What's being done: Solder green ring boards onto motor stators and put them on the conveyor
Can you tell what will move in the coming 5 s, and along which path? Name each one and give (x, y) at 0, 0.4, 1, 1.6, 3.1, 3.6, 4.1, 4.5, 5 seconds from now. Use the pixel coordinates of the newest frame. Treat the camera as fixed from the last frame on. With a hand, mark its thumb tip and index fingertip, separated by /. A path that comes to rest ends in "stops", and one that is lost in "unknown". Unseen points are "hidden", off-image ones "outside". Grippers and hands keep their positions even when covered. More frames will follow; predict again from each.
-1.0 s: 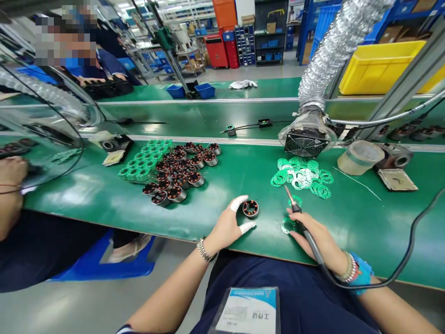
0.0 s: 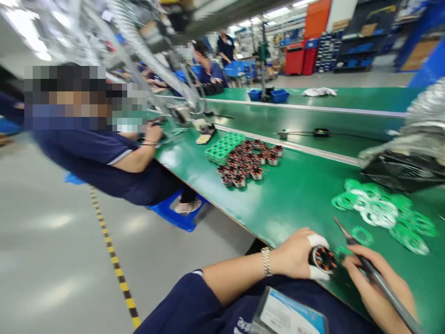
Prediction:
soldering iron: (378, 283) (379, 285) (423, 316) (417, 311) hidden (399, 294) (404, 288) (409, 286) (415, 284)
copper-wound motor stator: (323, 259) (324, 262) (320, 249) (322, 253) (322, 252) (323, 250) (335, 257) stops
green ring board: (343, 259) (342, 258) (349, 259) (349, 259) (349, 259) (355, 267) (365, 267) (371, 271) (373, 267)
left hand: (332, 288)/(331, 255) (329, 279)/(338, 255) (322, 261)/(328, 243) (321, 260)/(332, 248) (319, 258)/(332, 249) (325, 265)/(331, 245) (333, 274)/(339, 248) (330, 273)/(334, 252) (341, 283)/(343, 255)

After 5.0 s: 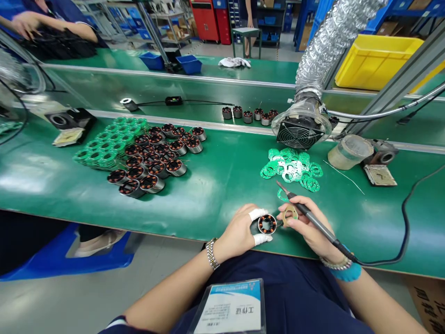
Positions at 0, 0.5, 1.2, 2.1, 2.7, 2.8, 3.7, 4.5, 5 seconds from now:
soldering iron: (310, 217) (285, 223) (283, 221) (295, 230) (296, 230) (296, 229) (289, 230) (291, 227) (287, 229)
green ring board: (289, 216) (270, 219) (269, 224) (265, 225) (263, 225) (263, 226) (268, 225) stops
left hand: (272, 240)/(271, 217) (269, 238)/(265, 215) (265, 234)/(268, 226) (264, 235)/(265, 227) (262, 237)/(264, 226) (262, 238)/(264, 227) (259, 234)/(264, 214) (264, 223)/(266, 225) (262, 223)/(259, 225)
right hand: (288, 222)/(291, 203) (265, 232)/(267, 209) (266, 240)/(265, 214) (285, 227)/(280, 217) (281, 226)/(282, 215) (280, 225)/(282, 212) (272, 233)/(271, 217) (273, 226)/(270, 215) (274, 226)/(268, 220)

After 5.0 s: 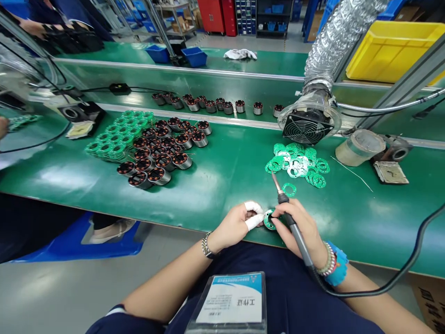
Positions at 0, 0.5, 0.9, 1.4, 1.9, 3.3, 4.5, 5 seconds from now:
soldering iron: (292, 224) (317, 236) (315, 236) (315, 237) (314, 233) (285, 228) (315, 239) (316, 236)
right hand: (279, 221)/(274, 214) (301, 231)/(294, 226) (299, 231)/(292, 226) (299, 233)/(290, 226) (300, 231)/(291, 222) (276, 223)/(267, 218) (301, 235)/(292, 231) (302, 236)/(293, 226)

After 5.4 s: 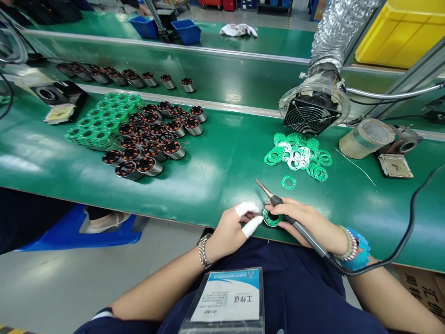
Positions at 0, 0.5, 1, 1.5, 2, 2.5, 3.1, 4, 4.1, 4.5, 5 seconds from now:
soldering iron: (292, 220) (296, 223) (285, 226) (325, 248) (319, 249) (305, 225) (297, 212) stops
copper-wound motor stator: (272, 217) (274, 219) (270, 219) (275, 218) (274, 218) (274, 217) (273, 206) stops
green ring board: (273, 216) (274, 217) (270, 218) (275, 216) (275, 216) (275, 215) (274, 204) stops
left hand: (262, 222)/(261, 220) (273, 226)/(267, 224) (269, 222)/(266, 222) (267, 222)/(264, 223) (267, 222)/(264, 224) (267, 223)/(264, 223) (266, 211)/(264, 211) (264, 209)/(264, 217) (264, 209)/(264, 214) (261, 211)/(260, 215) (259, 211)/(263, 209)
right hand: (281, 222)/(268, 215) (279, 222)/(273, 212) (276, 222)/(266, 216) (308, 241)/(297, 234) (305, 243)/(292, 240) (286, 229)/(286, 212) (277, 214)/(278, 198) stops

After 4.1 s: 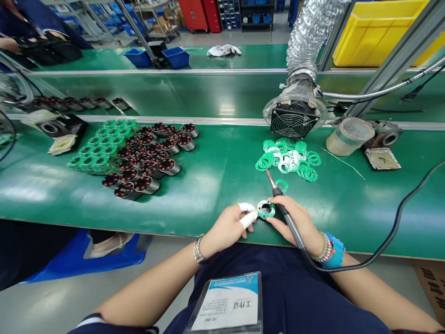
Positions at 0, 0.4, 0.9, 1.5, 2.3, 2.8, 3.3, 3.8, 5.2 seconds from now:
left hand: (258, 215)/(258, 219) (255, 217)/(255, 221) (253, 216)/(257, 214) (255, 226)/(263, 218) (255, 215)/(257, 203) (250, 219)/(255, 215) (256, 215)/(258, 213) (259, 211)/(257, 213) (253, 217)/(255, 214)

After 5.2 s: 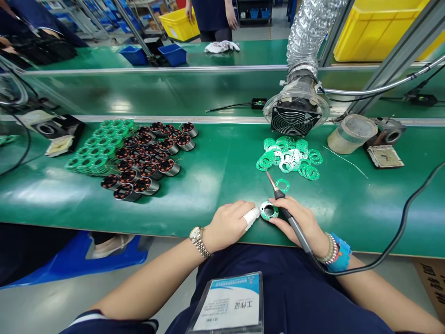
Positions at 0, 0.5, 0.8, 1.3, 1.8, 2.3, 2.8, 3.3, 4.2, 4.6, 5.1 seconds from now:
soldering iron: (289, 217) (290, 217) (289, 218) (289, 217) (288, 218) (289, 218) (286, 219) (286, 219) (369, 164) (343, 173) (301, 195)
copper-wound motor stator: (268, 212) (270, 212) (269, 212) (269, 212) (269, 212) (270, 212) (267, 211) (267, 211) (245, 155) (248, 107) (242, 102)
green ring board: (269, 211) (270, 210) (269, 211) (270, 210) (269, 211) (270, 211) (268, 210) (267, 210) (246, 151) (249, 103) (242, 97)
left hand: (254, 217)/(256, 214) (255, 217)/(259, 211) (255, 216)/(256, 214) (259, 213)/(255, 218) (262, 210)/(262, 207) (263, 210)/(264, 208) (259, 221)/(263, 218) (261, 220)/(264, 220) (255, 163)/(247, 150) (255, 109)/(246, 102) (224, 126)/(216, 106)
right hand: (273, 219)/(270, 205) (272, 219)/(270, 206) (273, 219)/(271, 206) (273, 220)/(271, 206) (272, 219)/(270, 206) (271, 219)/(270, 206) (270, 220)/(268, 207) (270, 220)/(268, 207) (357, 153)/(355, 144) (328, 171)/(327, 162) (294, 194)/(286, 186)

